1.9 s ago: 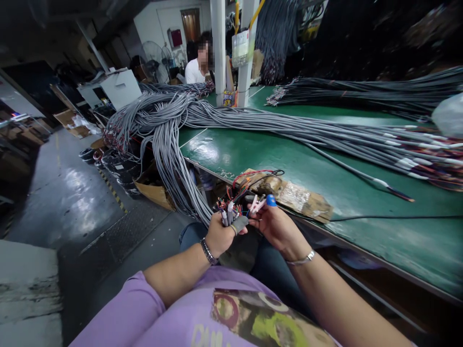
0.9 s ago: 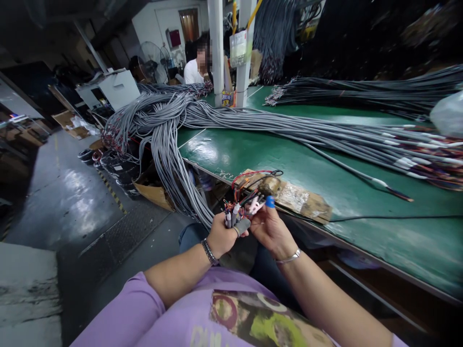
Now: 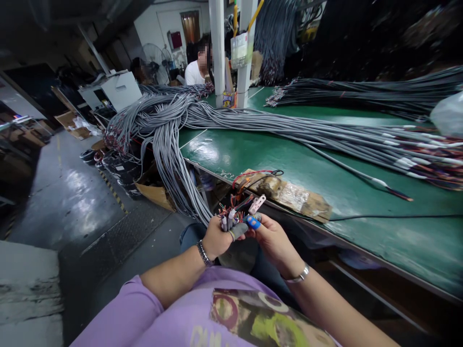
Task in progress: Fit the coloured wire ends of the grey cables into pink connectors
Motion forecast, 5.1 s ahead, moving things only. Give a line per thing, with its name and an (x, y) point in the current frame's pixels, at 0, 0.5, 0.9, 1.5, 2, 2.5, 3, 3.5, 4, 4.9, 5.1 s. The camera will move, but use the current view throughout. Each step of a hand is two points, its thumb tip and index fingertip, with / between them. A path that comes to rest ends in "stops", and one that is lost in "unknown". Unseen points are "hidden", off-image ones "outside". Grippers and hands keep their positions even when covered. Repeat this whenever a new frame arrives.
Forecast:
bunch of grey cables with coloured wire ends: (229, 219) (227, 211) (232, 212) (228, 215) (230, 214) (235, 211) (229, 216) (220, 218) (216, 233) (214, 234) (237, 233)
left hand: (252, 227)/(244, 235) (246, 212)/(244, 224) (251, 215)/(245, 225) (247, 216)/(243, 229) (252, 221)/(246, 230) (256, 218)/(249, 226) (249, 224)/(243, 232) (241, 231)/(237, 232) (236, 238)/(240, 236) (229, 242)/(228, 236) unknown
right hand: (249, 220)/(250, 226) (265, 194)/(254, 201) (265, 195)/(257, 201) (272, 197)/(256, 205) (267, 197)/(255, 205) (266, 196)/(253, 201) (273, 201)/(262, 209) (252, 233)/(248, 227) (249, 238)/(246, 231) (253, 245)/(250, 248) (249, 239)/(246, 238)

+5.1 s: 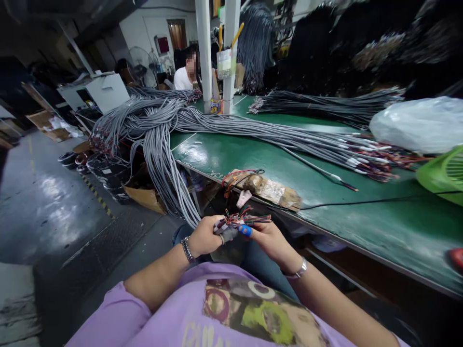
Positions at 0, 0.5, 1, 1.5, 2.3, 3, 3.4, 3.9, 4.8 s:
bunch of grey cables with coloured wire ends: (228, 224) (231, 211) (217, 207) (224, 222) (212, 212) (220, 214) (224, 216) (225, 219) (219, 205)
right hand: (238, 228)/(235, 228) (238, 216)/(239, 216) (238, 218)/(237, 219) (232, 224)/(234, 224) (234, 219)/(235, 226) (240, 215)/(234, 218) (232, 224)/(234, 224) (232, 228)/(231, 227) (254, 198)/(243, 207)

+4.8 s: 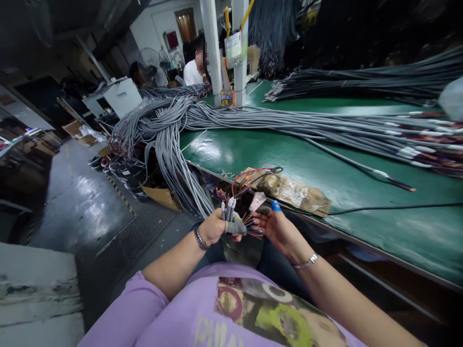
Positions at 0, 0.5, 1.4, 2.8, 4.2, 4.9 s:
left hand: (245, 229)/(240, 231) (249, 221)/(245, 225) (252, 223)/(245, 226) (254, 219)/(248, 224) (254, 219)/(246, 224) (254, 223)/(246, 228)
right hand: (270, 200)/(257, 211) (266, 197)/(259, 205) (267, 193)/(253, 200) (264, 195)/(251, 202) unknown

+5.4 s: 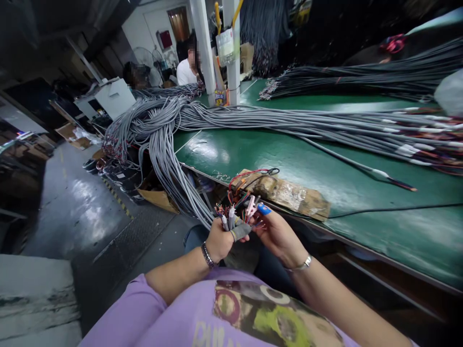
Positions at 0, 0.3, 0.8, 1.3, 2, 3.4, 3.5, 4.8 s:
bunch of grey cables with coloured wire ends: (229, 219) (230, 217) (228, 215) (227, 219) (229, 216) (225, 218) (224, 218) (232, 228)
left hand: (251, 225)/(245, 231) (253, 226)/(246, 232) (250, 222)/(244, 230) (251, 227)/(243, 232) (251, 223)/(245, 229) (247, 222)/(240, 229) (246, 223)/(239, 229) (253, 243)/(244, 242)
right hand: (259, 205)/(251, 211) (264, 203)/(249, 213) (260, 201)/(245, 208) (265, 199)/(249, 204) (260, 200)/(247, 204) (262, 201)/(250, 205) (266, 202)/(251, 209) (244, 228)/(246, 234)

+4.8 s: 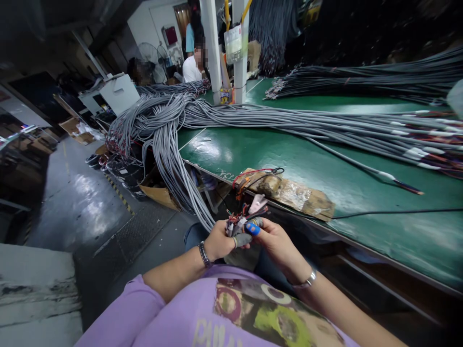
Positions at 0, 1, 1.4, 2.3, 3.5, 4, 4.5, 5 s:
bunch of grey cables with coloured wire ends: (235, 225) (232, 208) (233, 209) (228, 211) (230, 222) (228, 221) (224, 217) (224, 215)
left hand: (256, 240)/(246, 239) (255, 223)/(249, 226) (256, 223)/(248, 228) (253, 220)/(246, 226) (252, 230)/(246, 234) (248, 229)/(244, 233) (246, 225)/(242, 231) (246, 220)/(240, 228)
right hand: (248, 225)/(249, 232) (267, 198)/(248, 207) (266, 197)/(250, 202) (265, 200)/(253, 209) (252, 226)/(251, 228) (249, 226)/(248, 231) (248, 224)/(247, 227) (250, 227)/(251, 232)

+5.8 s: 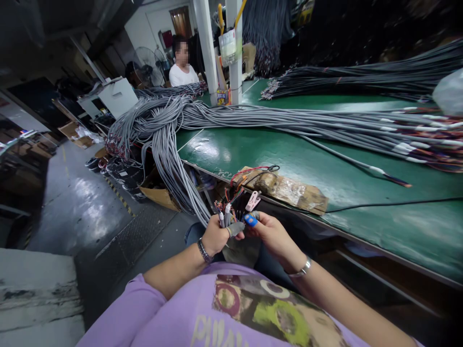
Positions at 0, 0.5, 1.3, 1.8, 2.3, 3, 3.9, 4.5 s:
left hand: (247, 223)/(241, 231) (243, 217)/(239, 225) (249, 213)/(245, 221) (245, 217)/(242, 225) (247, 214)/(244, 222) (244, 213)/(241, 222) (244, 209)/(242, 216) (245, 214)/(244, 223)
right hand: (245, 217)/(249, 226) (263, 204)/(254, 213) (261, 193)/(251, 200) (260, 196)/(252, 202) (263, 195)/(249, 202) (261, 193)/(251, 198) stops

